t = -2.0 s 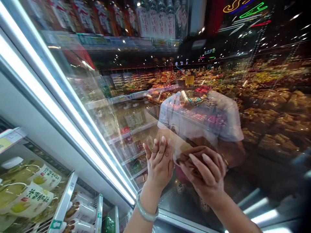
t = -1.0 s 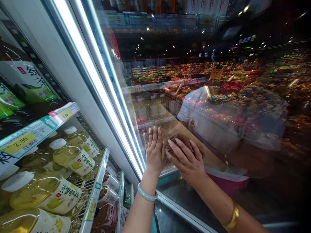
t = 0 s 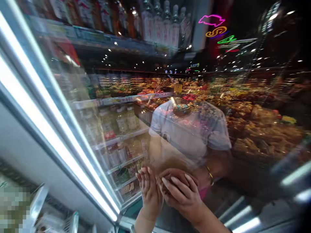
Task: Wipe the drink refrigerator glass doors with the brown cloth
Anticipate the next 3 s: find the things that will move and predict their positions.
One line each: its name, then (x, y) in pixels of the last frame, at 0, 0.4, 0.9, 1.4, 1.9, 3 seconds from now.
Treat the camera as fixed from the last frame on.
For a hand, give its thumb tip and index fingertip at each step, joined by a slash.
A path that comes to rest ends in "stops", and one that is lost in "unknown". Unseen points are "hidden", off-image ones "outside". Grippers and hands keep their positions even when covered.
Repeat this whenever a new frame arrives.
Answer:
brown cloth: (175, 181) (214, 183) (242, 196) (234, 200) (223, 205) (188, 211)
left hand: (157, 181)/(150, 173) (181, 191)/(186, 182) (204, 200)/(209, 191) (204, 199)/(209, 194) (197, 202)/(203, 196) (172, 204)/(173, 195)
right hand: (167, 190)/(161, 194) (198, 183)/(198, 187) (225, 200)/(225, 203) (227, 211)/(222, 212) (215, 215)/(211, 215) (184, 222)/(178, 224)

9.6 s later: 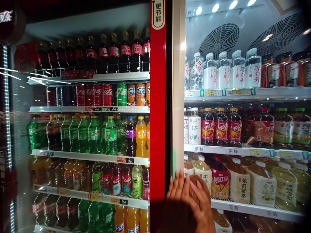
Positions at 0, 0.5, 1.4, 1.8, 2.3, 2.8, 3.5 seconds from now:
brown cloth: (195, 188) (197, 186) (173, 193) (162, 196) (147, 169) (133, 110) (130, 74)
left hand: (189, 193)/(186, 177) (200, 211)/(188, 179) outside/(169, 207) (159, 215)/(148, 192) (148, 193)/(141, 162) (134, 121)/(128, 98) (120, 76)/(117, 59)

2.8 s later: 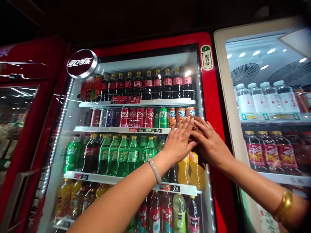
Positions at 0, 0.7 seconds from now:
brown cloth: (197, 133) (189, 102)
left hand: (197, 144)/(194, 122) (180, 103)/(177, 90)
right hand: (195, 144)/(188, 133) (186, 109)/(184, 100)

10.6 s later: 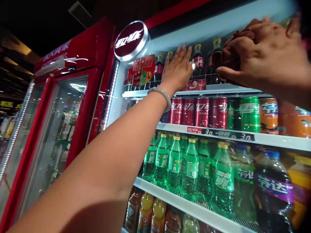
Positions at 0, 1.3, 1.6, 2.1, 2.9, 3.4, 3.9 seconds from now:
brown cloth: (238, 49) hidden (166, 78) (156, 84) (148, 83) hidden hidden
left hand: (189, 63)/(191, 49) (165, 76)/(170, 62) (151, 82)/(157, 67) (147, 87)/(153, 72) (136, 93)/(142, 78) (129, 98)/(136, 85) (126, 105)/(132, 92)

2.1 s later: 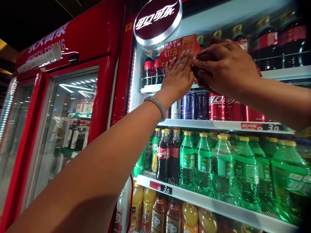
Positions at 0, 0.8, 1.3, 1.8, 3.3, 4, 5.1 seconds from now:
brown cloth: (214, 66) (198, 66) hidden hidden (188, 110) (214, 121) outside
left hand: (192, 73)/(197, 54) (174, 82)/(181, 62) (164, 89)/(171, 73) (160, 98)/(166, 82) (160, 129)/(163, 111) (191, 134)/(191, 110) outside
right hand: (198, 68)/(191, 61) (182, 70)/(182, 61) unknown

